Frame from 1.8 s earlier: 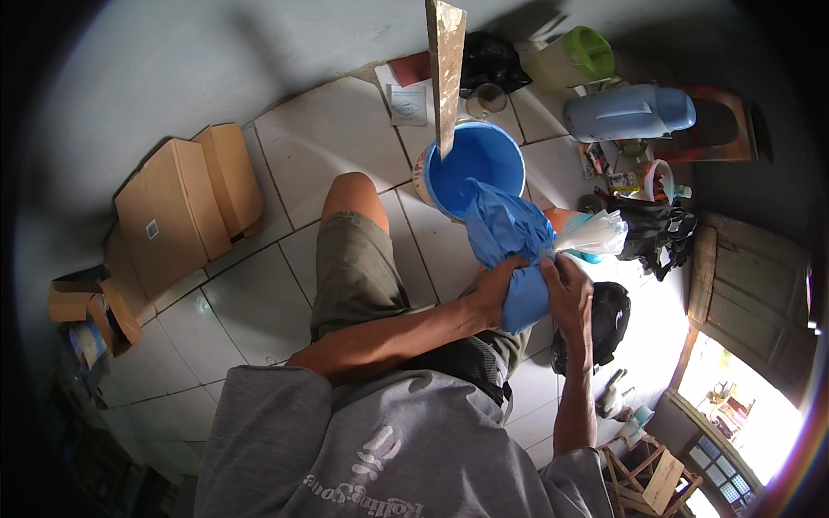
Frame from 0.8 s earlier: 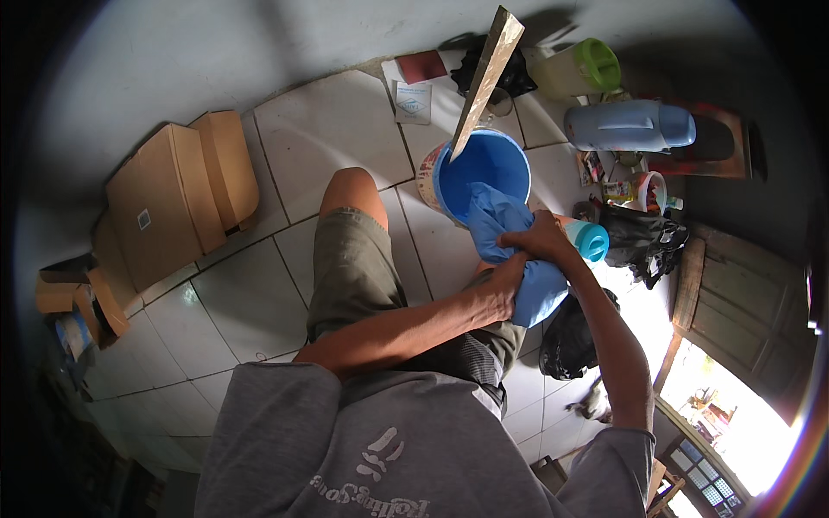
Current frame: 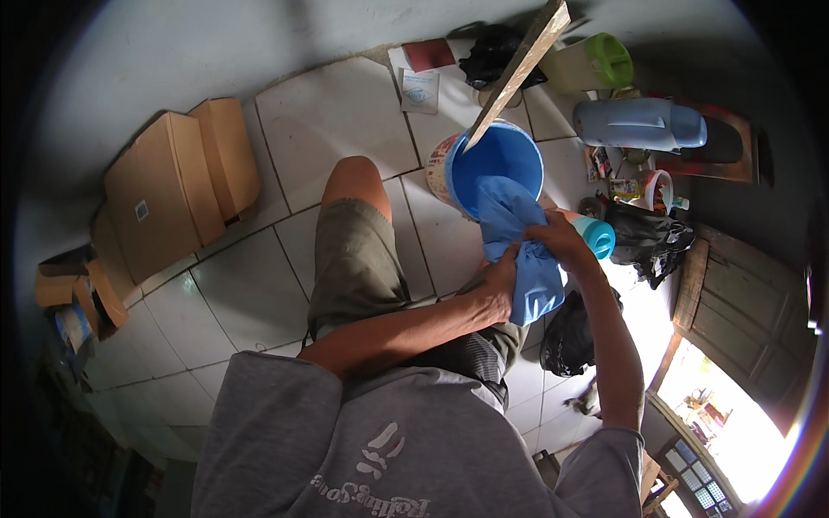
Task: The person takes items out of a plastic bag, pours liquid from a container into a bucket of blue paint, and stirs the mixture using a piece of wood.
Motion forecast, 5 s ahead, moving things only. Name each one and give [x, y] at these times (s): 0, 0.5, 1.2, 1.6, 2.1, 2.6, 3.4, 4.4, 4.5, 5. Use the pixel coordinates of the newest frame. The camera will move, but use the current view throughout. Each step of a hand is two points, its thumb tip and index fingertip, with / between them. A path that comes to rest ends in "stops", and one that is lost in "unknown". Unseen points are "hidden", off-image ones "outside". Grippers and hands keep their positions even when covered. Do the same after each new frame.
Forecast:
blue plastic paint bag: [522, 249] [531, 240] [533, 236] [543, 242] [549, 249] [547, 254] [540, 248] [541, 258] stops
left hand: [515, 242]/[541, 250] [526, 248]/[528, 250] [535, 236]/[535, 236] [542, 237]/[544, 245] [550, 249]/[548, 257] [528, 232]/[546, 243] [523, 193]/[546, 211] [529, 205]/[547, 223] [529, 207]/[547, 223] [530, 221]/[546, 227]
right hand: [529, 232]/[524, 223] [533, 228]/[538, 211] [524, 217]/[542, 188] [538, 215]/[549, 193] [544, 223]/[550, 199] [544, 226]/[545, 202] [544, 224]/[544, 204] [542, 231]/[540, 214] stops

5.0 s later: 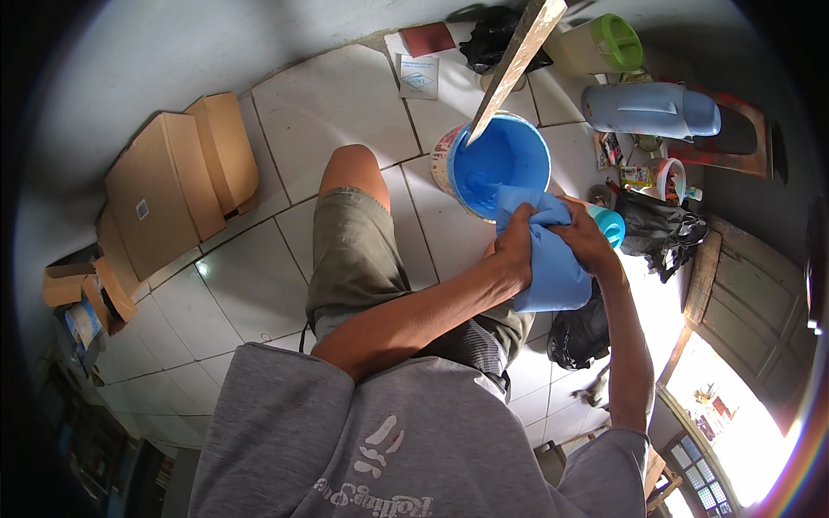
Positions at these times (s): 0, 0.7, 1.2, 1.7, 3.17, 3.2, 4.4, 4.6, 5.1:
blue plastic paint bag: [547, 253] [510, 240] [490, 218] [482, 218] [530, 250] [530, 250] [538, 246] [545, 252] [555, 253]
black plastic bag: [579, 330] [579, 330] [586, 315] [588, 323] stops
left hand: [532, 208]/[549, 215] [496, 190]/[523, 199] [483, 173]/[513, 183] [469, 180]/[494, 193] [524, 216]/[539, 225] [525, 216]/[540, 226] [555, 258]/[553, 260] [567, 272]/[563, 264] [583, 278]/[582, 277]
right hand: [544, 224]/[546, 201] [553, 205]/[555, 196] [581, 350]/[597, 343] [585, 350]/[596, 341] [556, 225]/[536, 216] [554, 226]/[538, 216] [555, 210]/[548, 198] [555, 205]/[543, 205] [544, 231]/[544, 213]

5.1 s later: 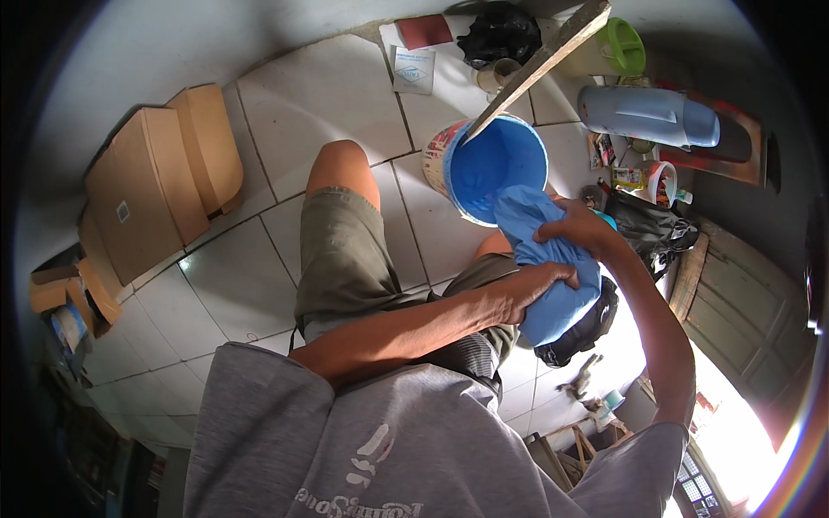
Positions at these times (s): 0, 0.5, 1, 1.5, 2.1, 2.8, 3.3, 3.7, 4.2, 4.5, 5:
blue plastic paint bag: [551, 259] [548, 260] [546, 264] [538, 255] [531, 250] [529, 249] [527, 249] [522, 252] [521, 253] stops
left hand: [579, 286]/[576, 283] [577, 299]/[570, 301] [572, 299]/[566, 301] [526, 232]/[528, 248] [523, 204]/[547, 228] [521, 216]/[537, 227] [519, 220]/[532, 228] [514, 220]/[526, 232] [510, 220]/[518, 234] [508, 221]/[515, 237] [503, 212]/[512, 233]
right hand: [540, 236]/[539, 217] [542, 231]/[541, 217] [528, 235]/[539, 202] [544, 213]/[542, 200] [537, 210]/[541, 208] [533, 206]/[540, 205] [530, 208]/[531, 200] [522, 210]/[535, 202] [523, 208]/[531, 197] stops

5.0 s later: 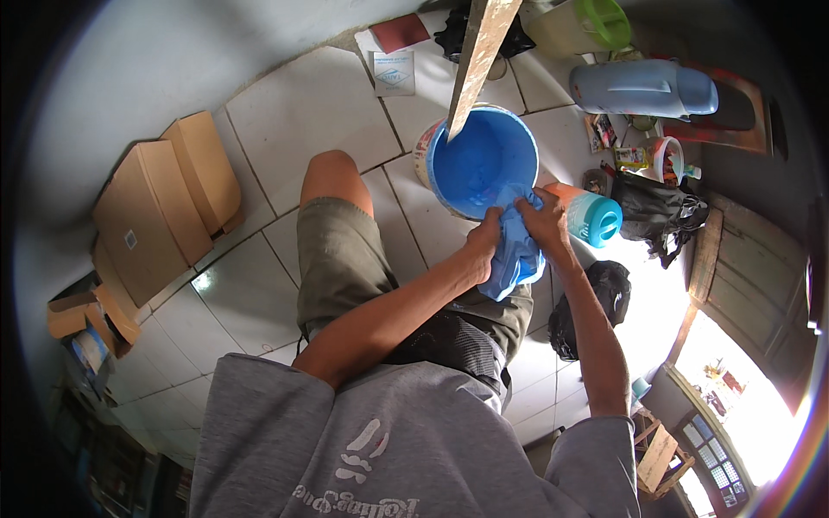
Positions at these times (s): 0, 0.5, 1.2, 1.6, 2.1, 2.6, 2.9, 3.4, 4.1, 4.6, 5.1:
blue plastic paint bag: [516, 246] [507, 243] [505, 240] [505, 238] [505, 238] [503, 245] [506, 247] [595, 312] [580, 318] [563, 316] [561, 320]
left hand: [498, 207]/[511, 227] [498, 211]/[505, 225] [495, 217]/[499, 223] [494, 216]/[499, 226] [496, 215]/[499, 229] [498, 220]/[499, 223] [502, 241]/[497, 227] [560, 309]/[575, 262] [477, 231]/[470, 207] [353, 197]/[346, 181] [360, 200]/[355, 182]
right hand: [518, 199]/[525, 193] [520, 207]/[516, 202] [519, 208]/[516, 197] [509, 202]/[509, 196] [512, 202]/[511, 194] [517, 210]/[514, 207] [528, 239]/[526, 232] [629, 347]/[633, 339] [584, 329]/[585, 325] [575, 332]/[575, 328] [573, 350]/[566, 345]

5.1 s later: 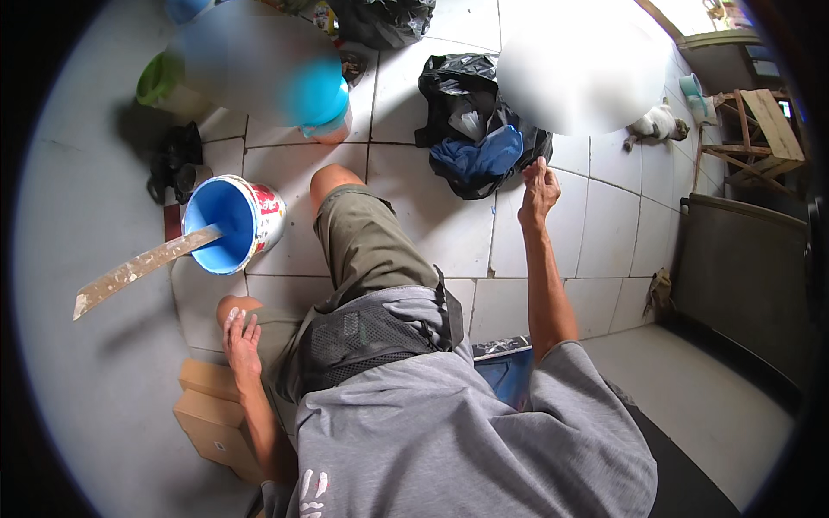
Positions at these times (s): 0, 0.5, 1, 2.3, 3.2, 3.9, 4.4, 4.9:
wooden stirring stick: [145, 265] [145, 265] [156, 195] [260, 152] [303, 157] [296, 158] [284, 150] [286, 171]
paint bucket: [232, 223] [232, 223] [232, 223] [240, 220] [265, 220] [259, 224] stops
left hand: [236, 317]/[235, 308] [133, 296]/[124, 294] [130, 212]/[136, 208] [216, 245]/[224, 247] [242, 248]/[242, 251] [229, 258]/[231, 259] stops
right hand: [540, 159]/[531, 164] [262, 198]/[261, 177] [199, 218]/[186, 217] [254, 196]/[254, 195] [284, 197]/[286, 192] [278, 196]/[276, 192] [263, 191]/[259, 183] [268, 217]/[270, 210]

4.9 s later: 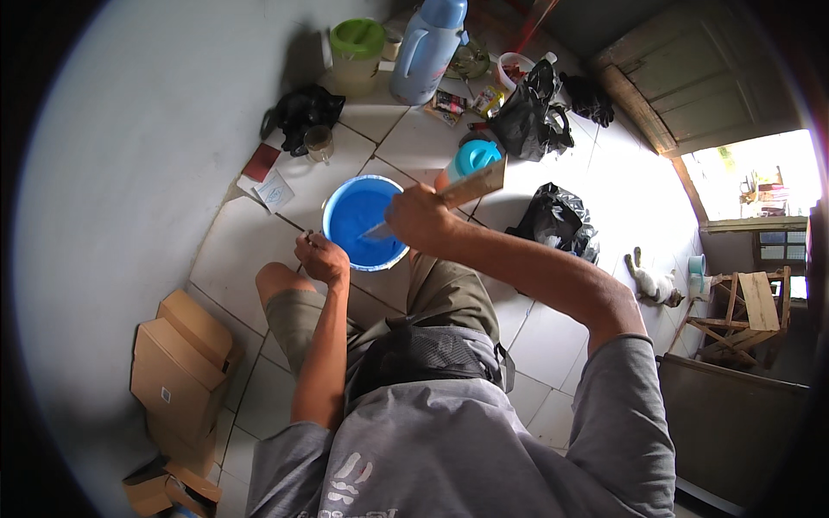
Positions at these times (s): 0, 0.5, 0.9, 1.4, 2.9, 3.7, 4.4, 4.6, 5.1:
wooden stirring stick: [440, 201] [462, 213] [463, 188] [447, 191] [449, 207] [470, 203] [486, 228] [493, 235] [476, 242]
paint bucket: [367, 223] [373, 222] [375, 221] [375, 222] [375, 223] [373, 220] [386, 225] stops
left hand: [315, 234]/[312, 234] [317, 232]/[312, 234] [318, 231]/[315, 233] [317, 232]/[316, 232] [317, 229]/[321, 235] [332, 204]/[322, 229] [352, 197]/[337, 217] stops
right hand: [406, 223]/[408, 219] [425, 235]/[422, 230] [423, 207]/[422, 200] [406, 205]/[405, 199] [416, 221]/[415, 214] [428, 208]/[428, 202] [451, 217]/[454, 220] [457, 223]/[461, 226] [447, 229]/[447, 230]

